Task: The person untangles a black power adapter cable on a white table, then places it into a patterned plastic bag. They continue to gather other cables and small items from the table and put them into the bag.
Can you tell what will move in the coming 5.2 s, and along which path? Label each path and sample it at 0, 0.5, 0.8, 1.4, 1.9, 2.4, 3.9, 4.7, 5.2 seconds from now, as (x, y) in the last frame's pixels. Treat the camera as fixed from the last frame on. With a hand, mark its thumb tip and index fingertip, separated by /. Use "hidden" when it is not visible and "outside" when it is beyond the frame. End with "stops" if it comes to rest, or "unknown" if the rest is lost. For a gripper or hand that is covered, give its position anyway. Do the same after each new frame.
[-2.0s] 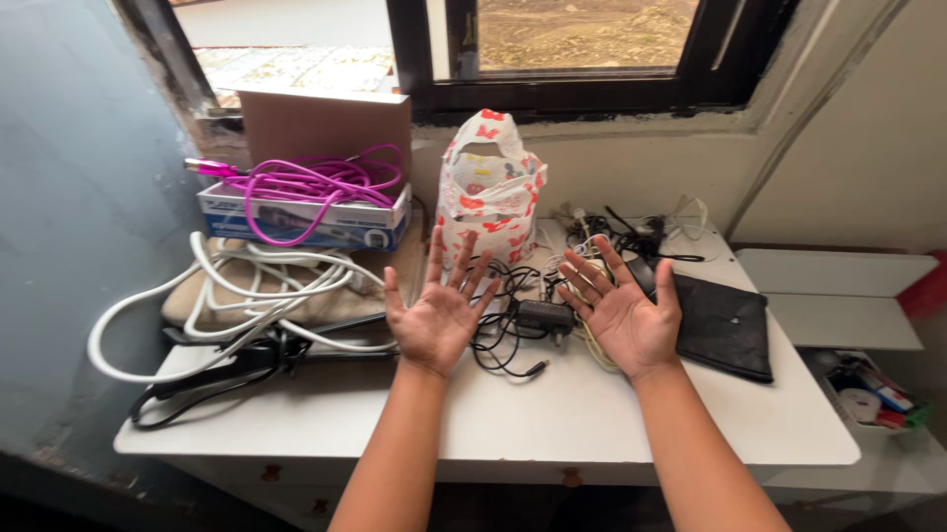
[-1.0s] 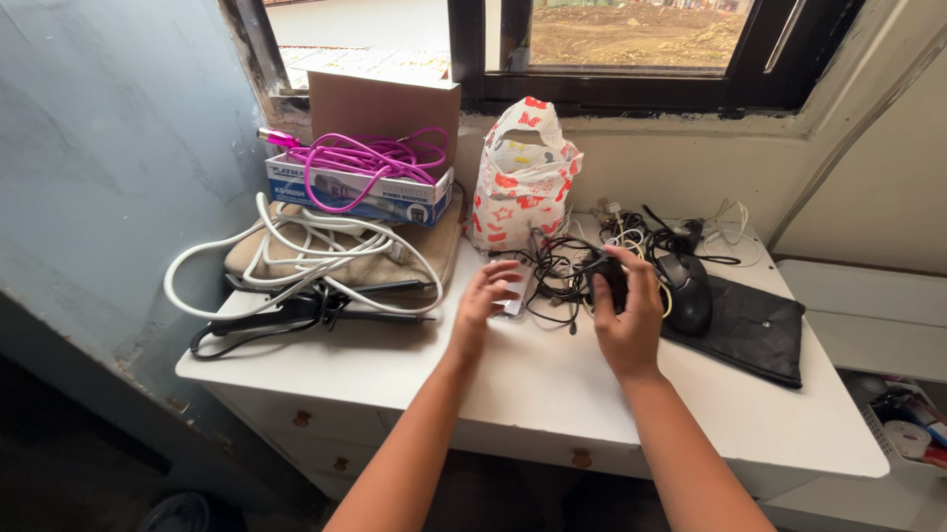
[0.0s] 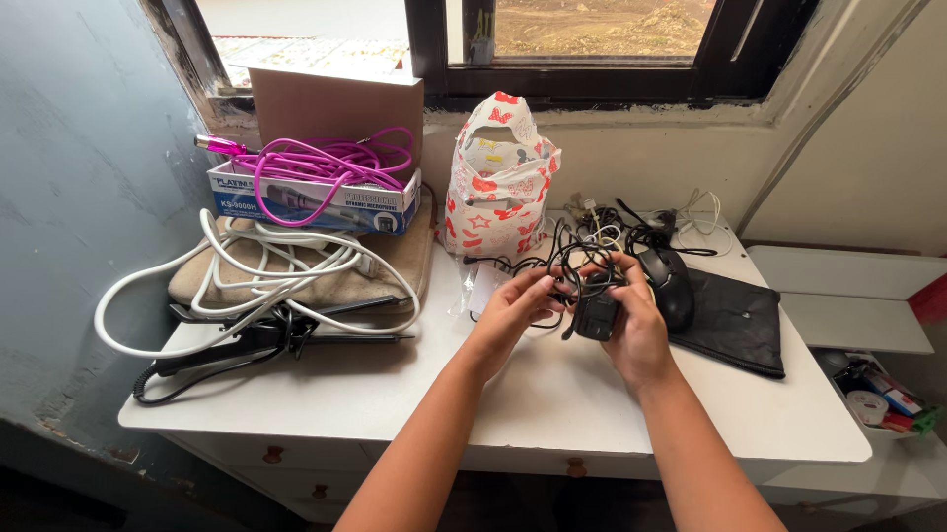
black power adapter with cable: (593, 310) (562, 325) (561, 321) (560, 322) (567, 325) (565, 340) (539, 337) (532, 329) (533, 326)
left hand: (547, 281)/(561, 274) (539, 274)/(552, 276) (534, 273)/(545, 271) (527, 269)/(545, 265) (533, 271)/(550, 271) (550, 288)/(561, 282) (539, 276)/(544, 272) (510, 259)/(530, 263) (516, 258)/(545, 262)
right hand: (613, 290)/(607, 258) (570, 310)/(569, 280) (567, 319)/(585, 294) (580, 298)/(584, 296) (584, 303)/(586, 289) (568, 299)/(567, 293) (704, 261)/(703, 261) (613, 286)/(613, 258) (559, 280)/(561, 269)

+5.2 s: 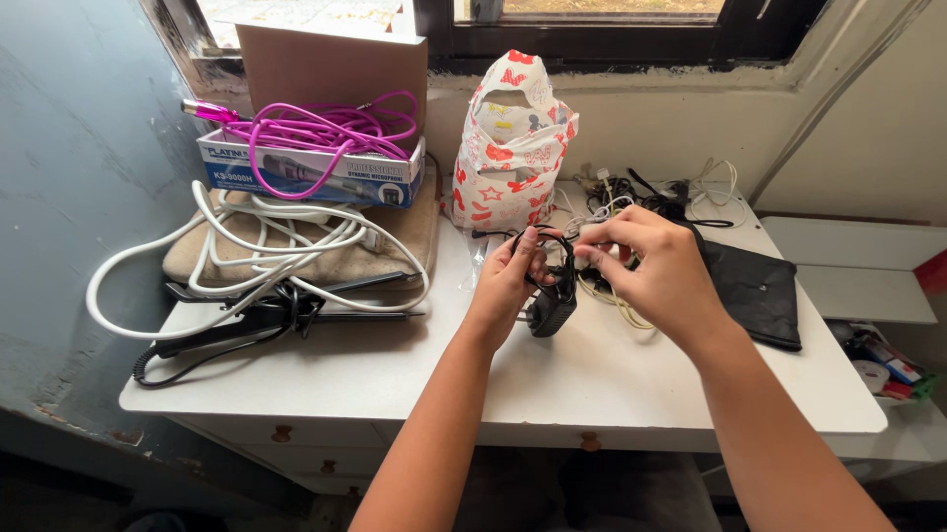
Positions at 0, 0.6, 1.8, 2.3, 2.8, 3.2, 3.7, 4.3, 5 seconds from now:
black power adapter with cable: (552, 304) (547, 306) (552, 301) (543, 297) (536, 310) (530, 301) stops
left hand: (532, 232)/(562, 236) (527, 233)/(550, 244) (566, 256)/(539, 201) (545, 244)/(517, 194) (545, 254)/(525, 202) (522, 243)/(495, 199) (524, 244)/(501, 199) (514, 241)/(485, 199) (515, 245)/(489, 200)
right hand: (582, 255)/(584, 243) (580, 308)/(552, 274) (593, 243)/(588, 277) (586, 271)/(576, 306) (536, 290)/(554, 288) (550, 298)/(553, 295) (536, 293)/(546, 275) (578, 333)/(595, 333) (542, 291)/(553, 291)

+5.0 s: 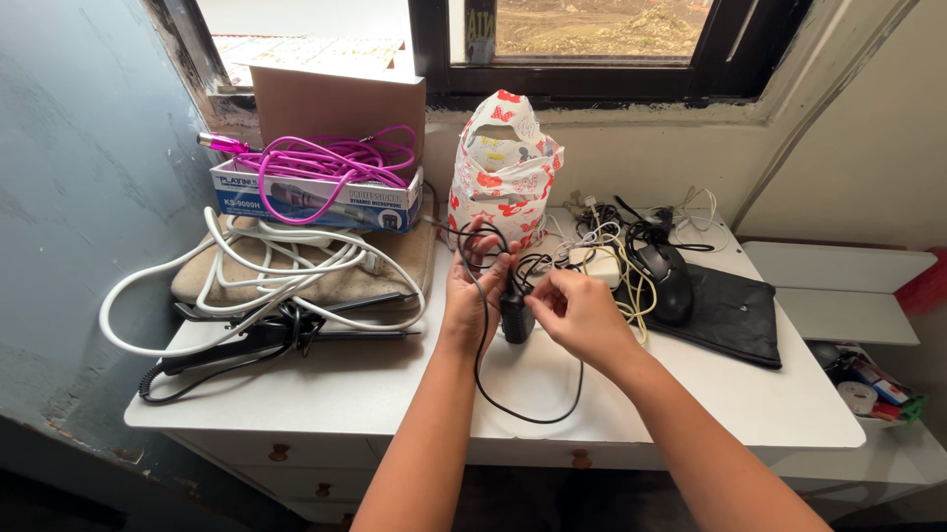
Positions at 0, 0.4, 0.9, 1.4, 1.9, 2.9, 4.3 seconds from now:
black power adapter with cable: (515, 313) (505, 310) (506, 309) (499, 307) (515, 315) (514, 319) (628, 353)
left hand: (504, 262)/(480, 221) (484, 255)/(457, 222) (486, 256)/(454, 221) (474, 257)/(443, 222) (497, 248)/(470, 213) (507, 216)/(524, 213) (572, 256)/(584, 238)
right hand: (529, 304)/(540, 305) (560, 322)/(560, 307) (543, 307)/(538, 296) (608, 306)/(601, 298) (577, 293)/(581, 266) (617, 245)/(599, 257) (603, 251)/(609, 279)

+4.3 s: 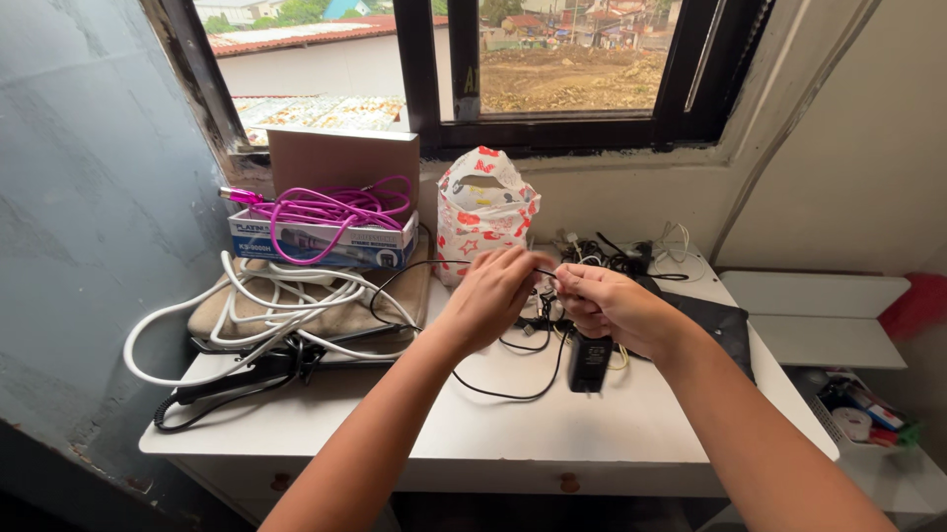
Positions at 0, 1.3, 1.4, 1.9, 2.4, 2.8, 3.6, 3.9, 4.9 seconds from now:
black power adapter with cable: (587, 358) (571, 383) (564, 382) (566, 393) (591, 363) (598, 342) (597, 366) (580, 377) (640, 327)
left hand: (536, 276)/(545, 260) (567, 333)/(569, 327) (564, 327)/(565, 319) (552, 305)/(562, 291) (559, 320)/(566, 315) (575, 339)/(574, 330) (597, 318)/(581, 315) (601, 283)/(592, 277) (586, 323)/(580, 328)
right hand: (562, 271)/(568, 294) (642, 235)/(550, 223) (637, 235)/(550, 225) (613, 258)/(528, 266) (659, 225)/(587, 214) (671, 203)/(597, 191) (632, 227)/(562, 274) (624, 241)/(567, 322) (675, 195)/(663, 168)

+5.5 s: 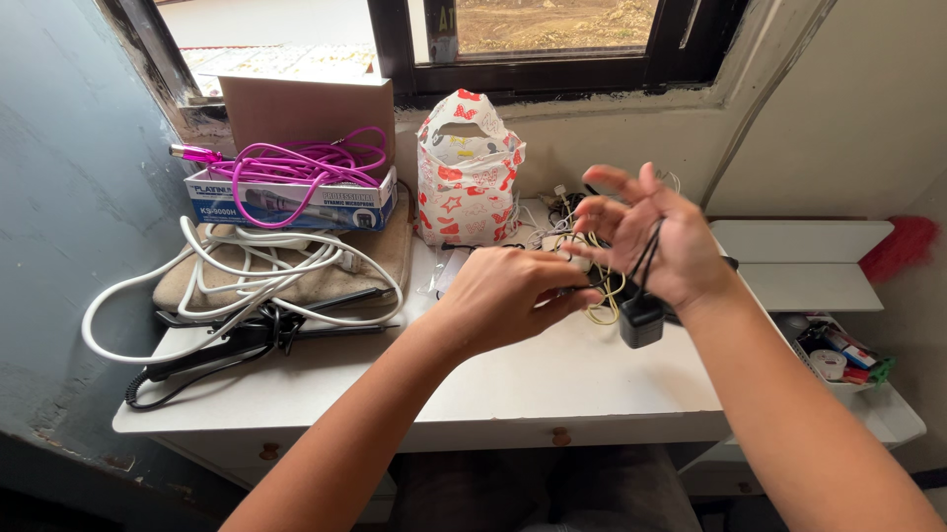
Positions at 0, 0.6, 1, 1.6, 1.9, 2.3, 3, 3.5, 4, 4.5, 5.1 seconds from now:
black power adapter with cable: (641, 315) (585, 361) (595, 386) (600, 336) (613, 330) (610, 330) (614, 334) (620, 335) (621, 345) (602, 381) (607, 379)
left hand: (592, 303)/(575, 297) (602, 252)/(599, 247) (591, 236)/(586, 228) (578, 277)/(574, 261) (609, 303)/(604, 257) (605, 318)/(604, 280) (575, 313)/(588, 297) (575, 318)/(560, 316) (609, 301)/(586, 287) (601, 258)/(597, 249) (571, 286)/(574, 294)
right hand: (652, 161)/(589, 172) (639, 196)/(564, 296) (585, 272)/(557, 301) (624, 267)/(653, 189) (634, 261)/(658, 178) (677, 182)/(642, 173) (663, 191)/(646, 148) (667, 192)/(616, 188) (656, 207)/(568, 242) (644, 222)/(536, 321) (629, 293)/(594, 175)

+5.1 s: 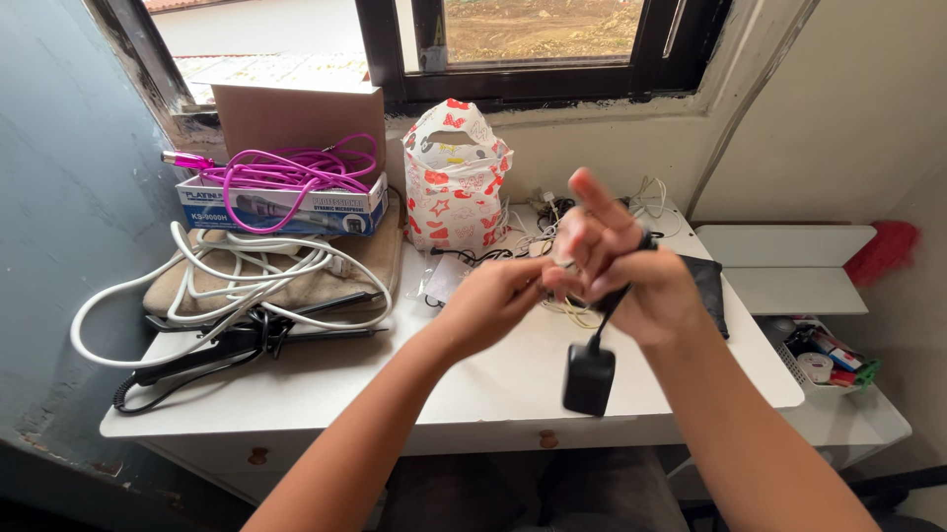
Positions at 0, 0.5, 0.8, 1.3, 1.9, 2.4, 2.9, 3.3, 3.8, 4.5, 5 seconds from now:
black power adapter with cable: (589, 372) (594, 343) (582, 357) (566, 348) (539, 308) (546, 320) (551, 317) (555, 325) (557, 324) (554, 310) (570, 300)
left hand: (555, 283)/(559, 292) (565, 316)/(557, 309) (556, 299)/(574, 273) (540, 263)/(536, 249) (514, 233)/(537, 232) (519, 265)/(518, 245) (514, 256)/(516, 245) (524, 260)/(521, 249) (525, 258)/(518, 248) (518, 254)/(518, 250) (520, 264)/(510, 253)
right hand: (609, 288)/(573, 175) (596, 271)/(566, 201) (590, 212)/(516, 246) (569, 204)/(524, 282) (533, 173)/(510, 230) (510, 204)/(478, 259) (512, 210)/(462, 260) (513, 215)/(471, 268) (508, 231)/(477, 253) (524, 248)/(486, 259) (528, 253)/(510, 261)

